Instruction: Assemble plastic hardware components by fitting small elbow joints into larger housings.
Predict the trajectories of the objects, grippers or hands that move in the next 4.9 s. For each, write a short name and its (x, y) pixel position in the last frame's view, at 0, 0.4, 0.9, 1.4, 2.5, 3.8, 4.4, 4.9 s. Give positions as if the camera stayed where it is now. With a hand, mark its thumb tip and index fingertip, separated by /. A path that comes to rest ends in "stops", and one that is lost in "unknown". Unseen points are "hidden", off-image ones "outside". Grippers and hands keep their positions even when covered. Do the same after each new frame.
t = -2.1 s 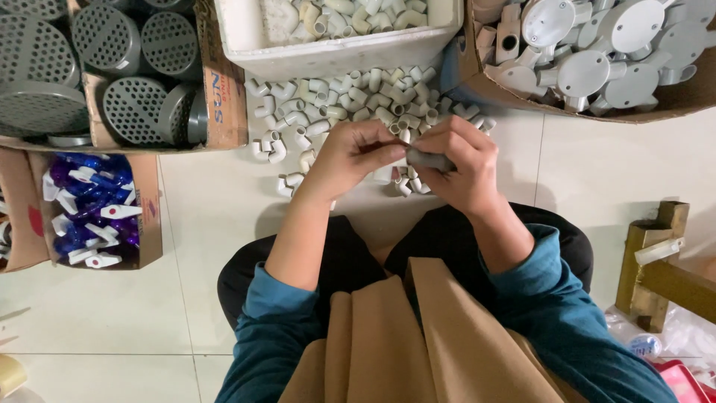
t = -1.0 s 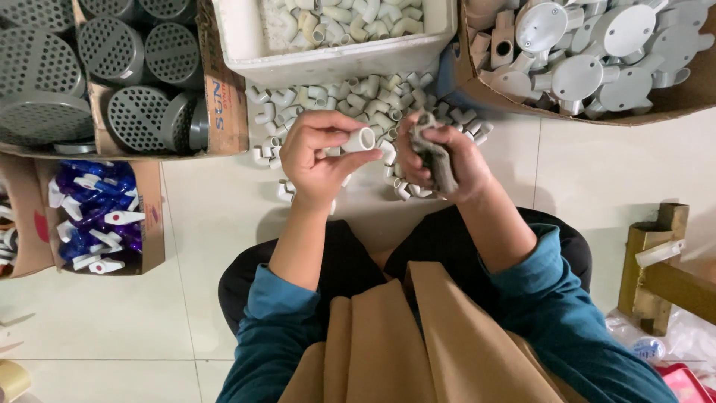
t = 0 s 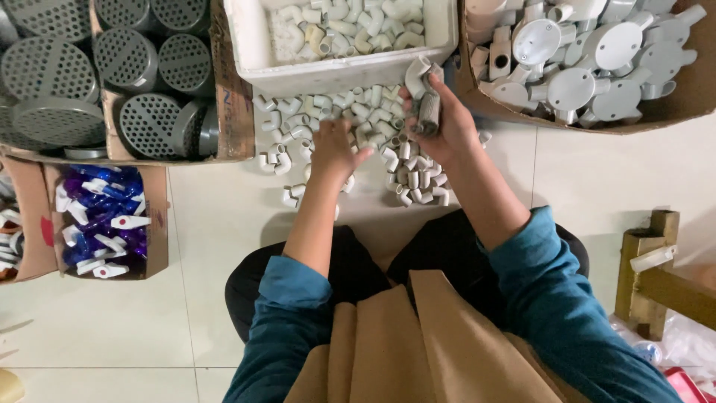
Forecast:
grey cloth: (428, 112) (415, 71) (405, 146) (417, 135) (438, 128) (439, 126) (418, 138) (423, 141)
white plastic elbow joint: hidden hidden (372, 138) hidden (408, 145) (410, 128) (382, 158) (395, 127)
left hand: (372, 148)/(347, 125) (350, 162)/(352, 159) (375, 148)/(366, 129) (417, 155)/(412, 137) (410, 128)/(407, 142) (410, 130)/(416, 104) (391, 137)/(397, 139) (394, 128)/(399, 118)
right hand: (431, 76)/(410, 79) (416, 49)/(407, 46) (408, 140)/(411, 125) (430, 108)/(422, 118) (419, 121)/(435, 119) (424, 131)/(429, 119) (408, 141)/(410, 144) (415, 127)/(416, 114)

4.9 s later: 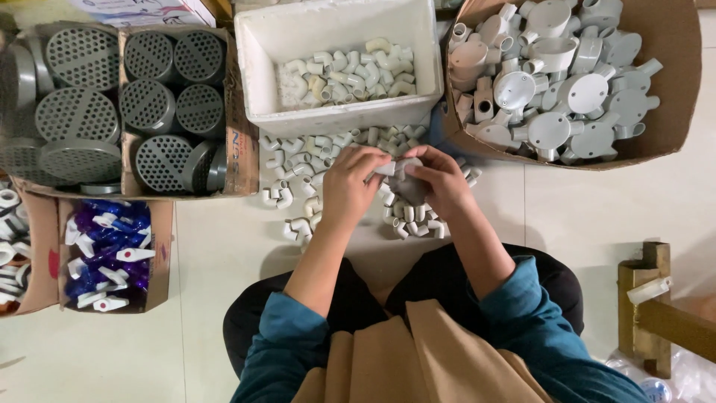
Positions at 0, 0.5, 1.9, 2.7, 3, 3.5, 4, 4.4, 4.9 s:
grey cloth: (412, 181) (415, 168) (423, 191) (434, 183) (424, 164) (411, 178) (424, 129) (424, 85) (415, 160)
white plastic elbow joint: (385, 169) (389, 173) (387, 178) (377, 169) (410, 179) (366, 148) (421, 108) hidden hidden
left hand: (384, 169)/(388, 161) (387, 173)/(396, 159) (387, 174)/(382, 184) (383, 175)/(378, 159) (420, 188)/(406, 170) (369, 148)/(363, 139) (397, 172)/(385, 125) (387, 186)/(384, 177) (385, 171)/(385, 148)
right hand: (403, 168)/(404, 157) (401, 166)/(398, 154) (396, 186)/(404, 190) (432, 158)/(422, 151) (439, 156)/(406, 154) (420, 157)/(398, 152) (430, 109)/(430, 101) (434, 62)/(429, 51) (426, 146)/(419, 145)

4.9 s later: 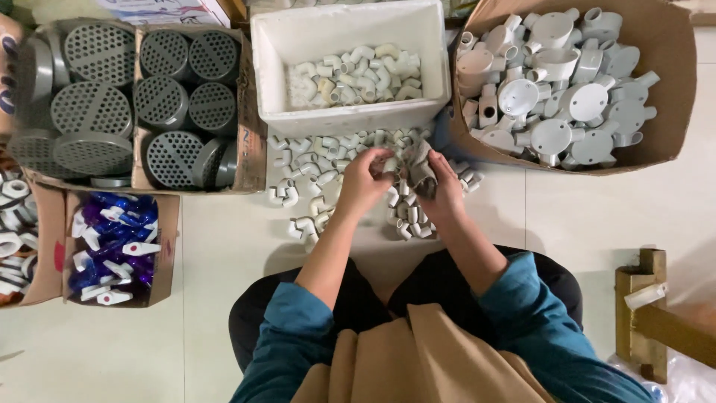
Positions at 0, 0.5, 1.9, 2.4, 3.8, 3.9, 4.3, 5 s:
grey cloth: (420, 167) (412, 174) (425, 167) (436, 177) (463, 178) (468, 170) (439, 189) (422, 168)
white plastic elbow joint: (388, 165) hidden (405, 179) (402, 171) (432, 191) (432, 194) (416, 190) (394, 188)
left hand: (390, 178)/(390, 154) (397, 180)/(395, 178) (403, 184)/(408, 168) (398, 174)/(400, 161) (424, 192)/(414, 195) (419, 190)/(417, 197) (404, 181)/(401, 188) (414, 181)/(399, 173)
right hand: (430, 154)/(423, 152) (409, 177)/(409, 170) (408, 168)/(406, 172) (418, 167)/(428, 166) (465, 158)/(439, 173) (469, 154)/(440, 176) (431, 177)/(409, 174) (440, 162)/(411, 154)

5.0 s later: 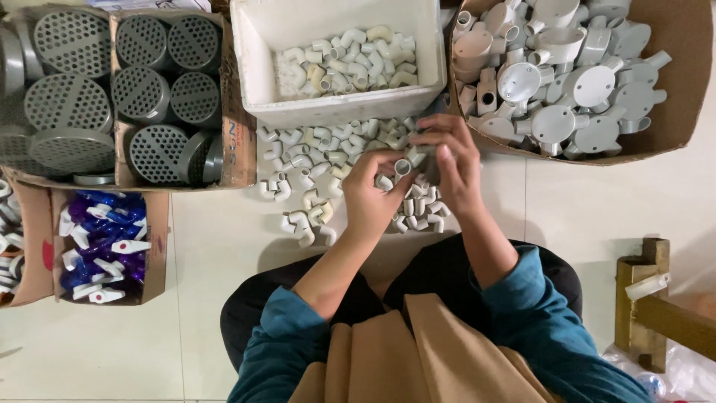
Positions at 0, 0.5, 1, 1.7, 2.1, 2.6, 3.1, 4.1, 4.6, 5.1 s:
grey cloth: (425, 151) (427, 168) (441, 159) (424, 197) (434, 180) (421, 178) (413, 180) (425, 187) (424, 150) (425, 163)
white plastic elbow joint: (396, 172) (412, 182) (408, 166) (410, 175) (417, 172) (410, 170) (395, 134) hidden hidden hidden
white plastic elbow joint: hidden hidden hidden hidden hidden hidden hidden hidden (393, 155) (412, 177)
left hand: (417, 165)/(401, 157) (416, 179)/(420, 172) (403, 174)/(406, 167) (402, 173)/(406, 170) (416, 175)/(423, 171) (413, 173)/(415, 161) (400, 145)/(381, 111) (358, 184)/(352, 169) (392, 154)/(387, 137) (418, 183)/(423, 164)
right hand: (444, 144)/(413, 137) (415, 156)/(402, 153) (465, 124)/(453, 131) (426, 169)/(423, 172) (432, 145)/(428, 140) (431, 147)/(428, 146) (410, 140)/(403, 129) (430, 158)/(409, 167) (448, 139)/(426, 118) (434, 146)/(422, 145)

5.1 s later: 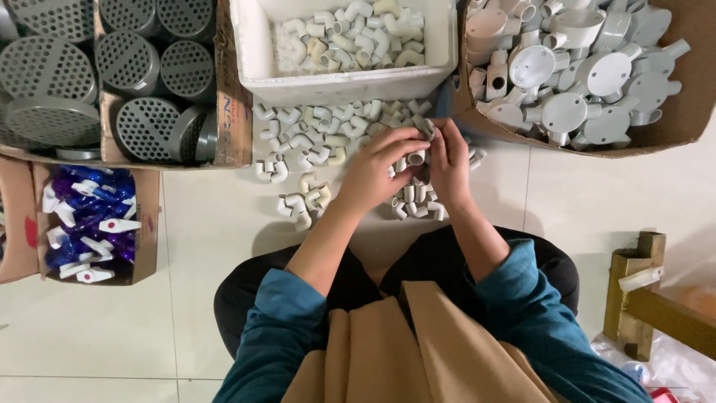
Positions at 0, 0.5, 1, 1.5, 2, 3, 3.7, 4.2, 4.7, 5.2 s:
grey cloth: (425, 146) (416, 144) (433, 147) (421, 148) (466, 136) (453, 152) (453, 160) (458, 145) (455, 141) (443, 158)
white plastic elbow joint: (412, 159) (408, 157) (423, 154) (406, 149) (425, 147) (423, 148) (407, 153) (396, 141) (417, 157) (406, 145)
left hand: (417, 165)/(424, 146) (420, 157)/(406, 150) (425, 159)/(421, 142) (399, 141)/(403, 147) (428, 158)/(416, 141) (415, 147)/(417, 150) (407, 162)/(396, 154) (394, 140)/(389, 143) (424, 163)/(415, 145) (418, 155)/(402, 132)
right hand: (436, 127)/(423, 126) (420, 136)/(408, 132) (437, 128)/(420, 143) (418, 151)/(416, 133) (491, 114)/(470, 127) (432, 147)/(447, 139) (430, 149)/(437, 145) (468, 137)/(461, 126) (465, 121)/(459, 114) (425, 149)/(429, 141)

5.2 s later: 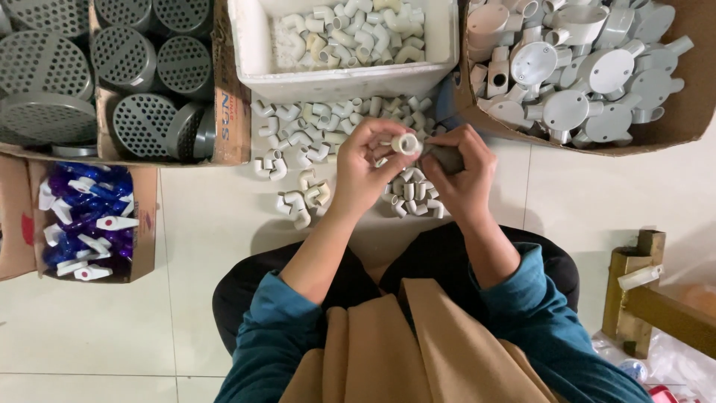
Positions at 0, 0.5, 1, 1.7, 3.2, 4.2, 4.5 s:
grey cloth: (444, 158) (427, 169) (416, 133) (407, 89) (412, 162) (429, 168) (434, 138)
white plastic elbow joint: (406, 144) (412, 139) (401, 113) hidden hidden hidden hidden
white plastic elbow joint: hidden hidden hidden hidden (395, 152) (413, 167) (413, 150)
left hand: (419, 154)/(403, 132) (406, 146)/(409, 140) (400, 123)/(390, 82) (352, 164)/(337, 148) (405, 152)/(385, 146) (421, 173)/(426, 160) (420, 152)/(408, 151)
right hand: (425, 148)/(429, 140) (409, 171)/(421, 162) (418, 118)/(417, 99) (417, 64)/(404, 52) (434, 138)/(391, 133) (421, 144)/(417, 149) (423, 133)/(430, 149)

